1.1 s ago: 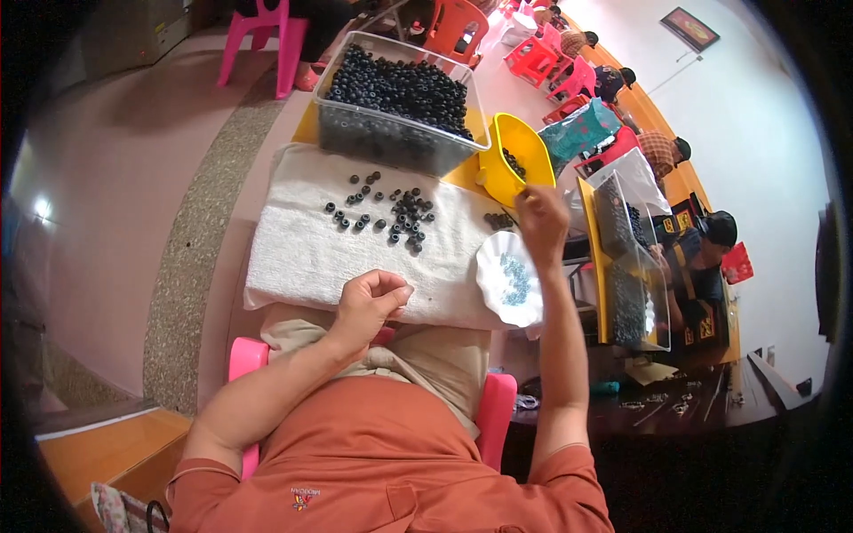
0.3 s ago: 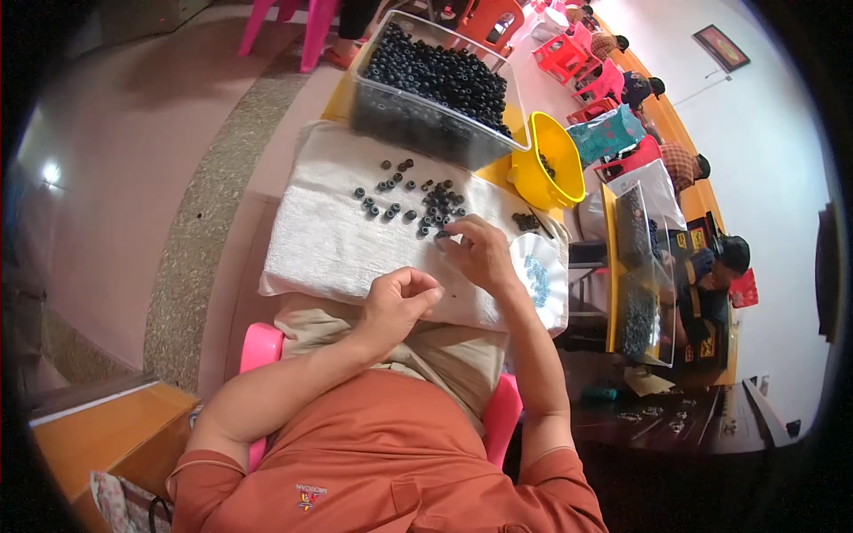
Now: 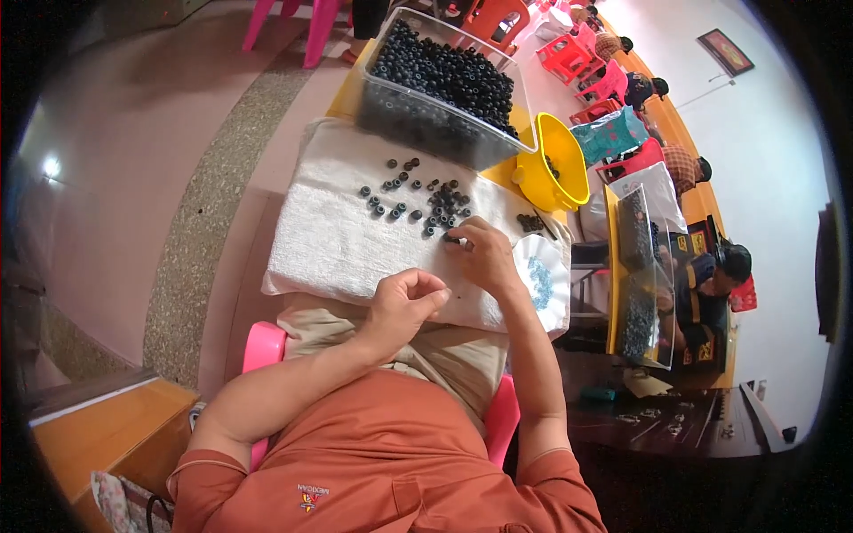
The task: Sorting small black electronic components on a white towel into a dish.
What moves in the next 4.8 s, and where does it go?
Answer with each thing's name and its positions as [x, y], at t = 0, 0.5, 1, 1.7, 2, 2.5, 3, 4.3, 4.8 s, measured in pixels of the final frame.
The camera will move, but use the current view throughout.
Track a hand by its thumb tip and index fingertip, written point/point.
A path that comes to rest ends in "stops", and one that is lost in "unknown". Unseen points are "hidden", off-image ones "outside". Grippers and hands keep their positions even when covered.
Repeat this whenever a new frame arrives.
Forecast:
small black ring-shaped component: [449, 237] [464, 246] [460, 256] [453, 270] [450, 276] [445, 287] [440, 294] hidden [455, 303]
right hand: [453, 247]/[453, 234] [468, 253]/[469, 242] [457, 265]/[460, 252] [435, 299]/[442, 278] [436, 299]/[443, 283] [440, 301]/[447, 289] [510, 285]/[512, 279] [519, 282]/[513, 276] [466, 303]/[458, 305]

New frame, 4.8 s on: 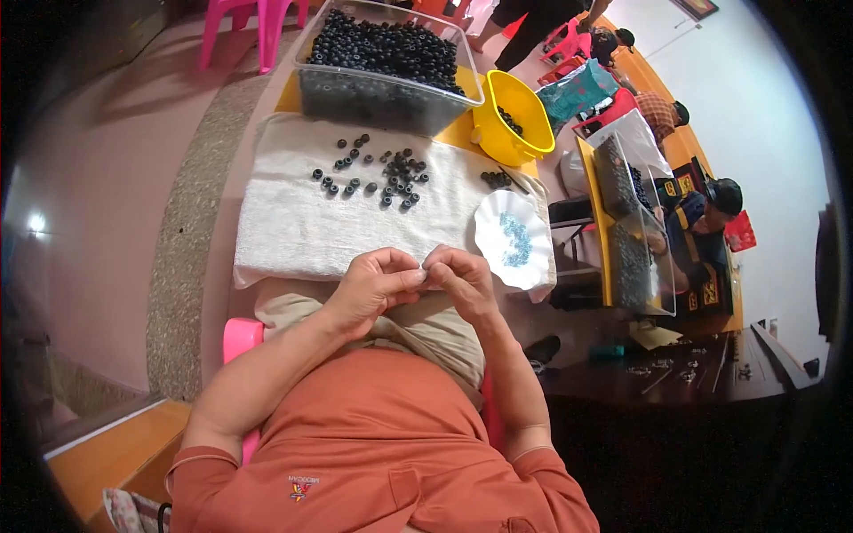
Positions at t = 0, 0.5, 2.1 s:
left hand: [418, 273]/[415, 268] [418, 274]/[415, 270] [406, 255]/[406, 249]
right hand: [434, 267]/[426, 271] [430, 268]/[425, 274] [415, 166]/[412, 161]

